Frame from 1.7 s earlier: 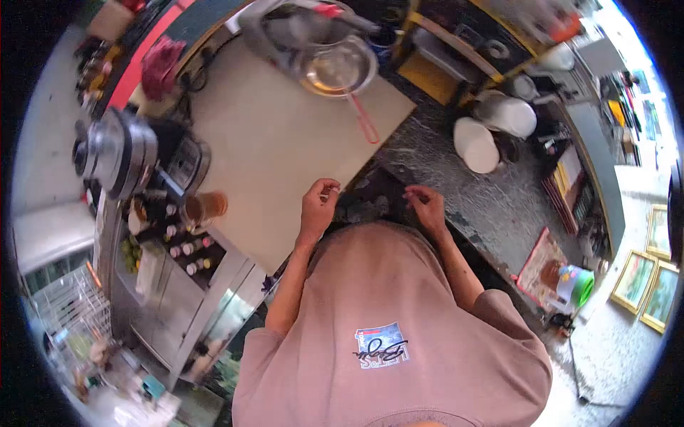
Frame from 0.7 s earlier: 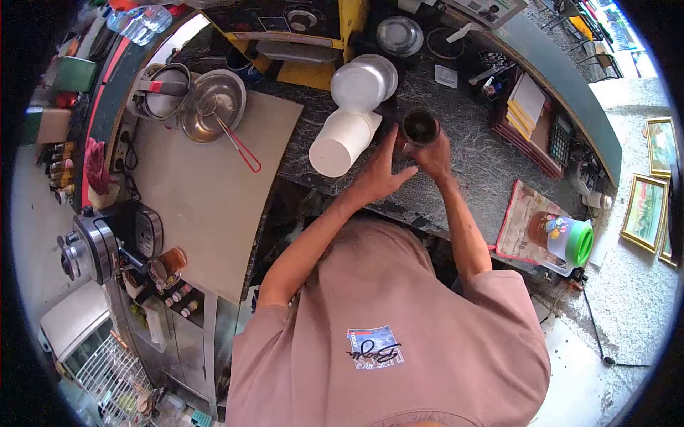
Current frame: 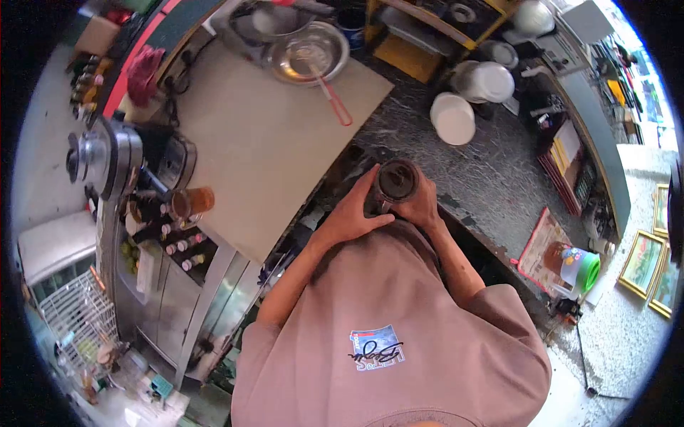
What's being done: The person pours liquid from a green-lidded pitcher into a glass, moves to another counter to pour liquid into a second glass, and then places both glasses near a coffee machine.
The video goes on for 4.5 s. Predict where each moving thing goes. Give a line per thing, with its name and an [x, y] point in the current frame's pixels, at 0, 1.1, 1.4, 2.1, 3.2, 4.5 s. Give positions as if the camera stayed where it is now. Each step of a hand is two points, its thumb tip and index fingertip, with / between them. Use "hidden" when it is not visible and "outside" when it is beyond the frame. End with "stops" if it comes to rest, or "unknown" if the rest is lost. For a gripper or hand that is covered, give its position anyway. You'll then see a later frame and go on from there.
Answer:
glass mug: [394, 184] [226, 218] [219, 223] [221, 230] [226, 228] [225, 223]
left hand: [391, 219]/[377, 165] [250, 233]/[224, 217] [241, 236]/[216, 220] [230, 242]/[213, 227] [225, 239]/[219, 227] [230, 240]/[223, 229]
right hand: [384, 196]/[399, 160] [237, 232]/[225, 201] [228, 237]/[218, 204] [238, 235]/[219, 212] stops

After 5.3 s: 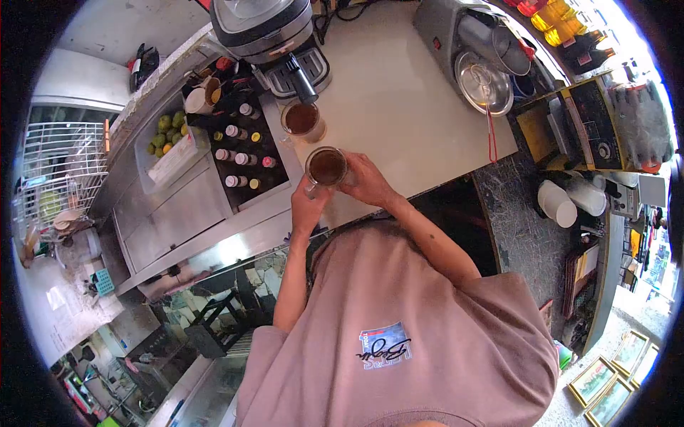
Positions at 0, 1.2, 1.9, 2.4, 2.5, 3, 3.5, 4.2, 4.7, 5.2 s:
glass mug: hidden hidden hidden hidden hidden [550, 374] [539, 375] [524, 356] [560, 300] [556, 281]
left hand: [329, 187]/[320, 170] [284, 172]/[310, 152] [327, 200]/[327, 205] [445, 198]/[439, 198] [469, 205]/[463, 202] [525, 267]/[524, 263] [522, 293]/[525, 289] [525, 336]/[537, 317] [548, 298]/[565, 291] [550, 285]/[566, 274]
right hand: [338, 186]/[338, 149] [351, 146]/[329, 139] [407, 161]/[397, 155] [490, 206]/[484, 201] [504, 218]/[498, 213] [521, 324]/[522, 319] [537, 367]/[535, 378] [516, 363]/[514, 354] [547, 354]/[545, 365] [556, 360]/[549, 361]

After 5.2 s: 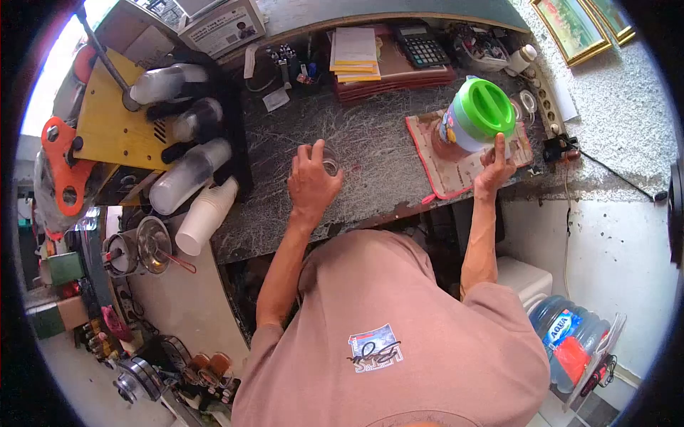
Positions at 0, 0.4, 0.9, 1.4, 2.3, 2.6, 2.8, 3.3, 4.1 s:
green-lidded plastic pitcher: [476, 117] [444, 124] [386, 153] [377, 156] [371, 156] stops
left hand: [338, 172]/[321, 142] [335, 175]/[301, 163] [329, 189]/[337, 190] [324, 186]/[338, 189] [331, 181]/[342, 190] stops
right hand: [500, 134]/[495, 152] [481, 132]/[486, 153] [410, 157]/[420, 164] [386, 159]/[398, 161] [375, 162]/[395, 163] [372, 161]/[391, 160] [371, 161]/[391, 160] stops

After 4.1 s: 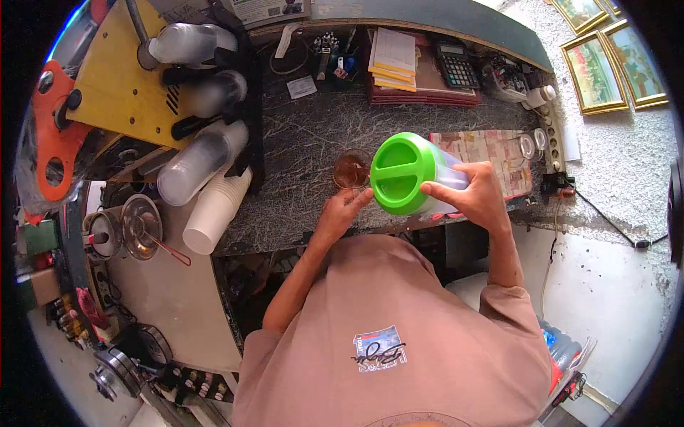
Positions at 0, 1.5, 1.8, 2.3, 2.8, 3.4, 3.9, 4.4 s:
green-lidded plastic pitcher: [413, 175] [412, 174] [412, 173] [411, 174] [411, 173] [427, 172] [495, 147] [497, 146]
left hand: [367, 192]/[365, 198] [368, 192]/[365, 195] [367, 191]/[366, 193] [367, 190]/[365, 197] [366, 190]/[364, 196] [352, 197]/[367, 194] [360, 200]/[365, 194] [363, 203]/[365, 195]
right hand: [425, 189]/[441, 187] [424, 188]/[438, 182] [423, 188]/[438, 182] [422, 186]/[438, 183] [421, 186]/[437, 183] [457, 182]/[461, 193] [527, 174]/[519, 171] [524, 176]/[521, 177]

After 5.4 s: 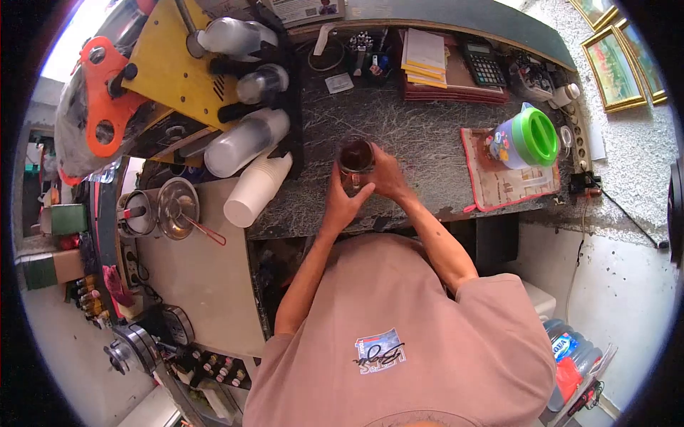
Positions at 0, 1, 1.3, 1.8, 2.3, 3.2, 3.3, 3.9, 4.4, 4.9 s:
glass mug: [356, 159] [317, 169] stops
glass mug: hidden hidden hidden [553, 141] [545, 212] [391, 172] [387, 171] [389, 173] [382, 168] [380, 169]
green-lidded plastic pitcher: [523, 140] [523, 140] [523, 140] [523, 140] [523, 140] [523, 140] [523, 140] [506, 137] [449, 161] [436, 156]
left hand: [373, 186]/[344, 155] [332, 192]/[307, 176] [339, 211]/[314, 196] [383, 225]/[378, 219] [397, 229]/[393, 222] [407, 181]/[374, 149] [403, 179]/[369, 148] [408, 179]/[365, 153] [390, 193]/[393, 196] [391, 193]/[392, 200]
right hand: [352, 177]/[359, 145] [335, 186]/[338, 152] [486, 198]/[484, 194] [541, 134]/[557, 130] [556, 211]/[559, 209] [523, 181]/[539, 180] [551, 176]/[562, 179] [535, 147]/[532, 161] [467, 166]/[474, 163] [442, 166]/[460, 152]

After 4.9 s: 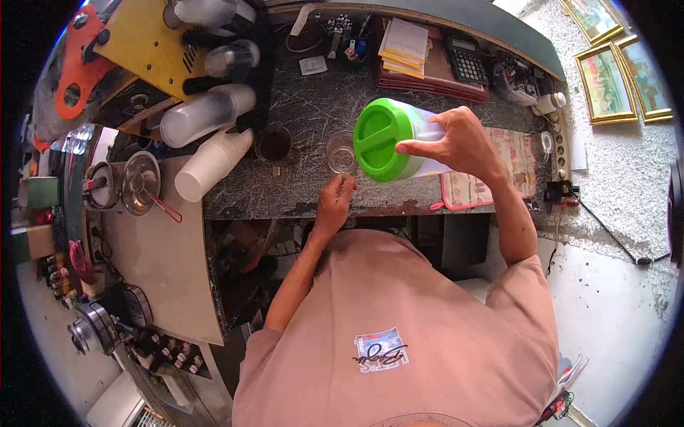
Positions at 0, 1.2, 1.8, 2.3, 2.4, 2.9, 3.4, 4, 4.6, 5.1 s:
green-lidded plastic pitcher: [400, 142] [396, 141] [391, 139] [390, 139] [389, 139] [392, 140] [402, 144] [492, 143] [503, 143] [503, 143]
left hand: [350, 179]/[352, 186] [352, 180]/[351, 184] [352, 181]/[350, 183] [353, 180]/[351, 183] [352, 181]/[351, 183] [352, 181]/[349, 186] [353, 181]/[352, 185] [352, 180]/[352, 186] [349, 179]/[349, 184] [363, 164]/[327, 138]
right hand: [403, 150]/[426, 138] [395, 151]/[423, 135] [389, 149]/[422, 133] [389, 149]/[421, 131] [388, 149]/[420, 133] [395, 150]/[422, 135] [420, 150]/[430, 149] [530, 164]/[517, 167] [524, 179]/[534, 187] [347, 168]/[349, 136]

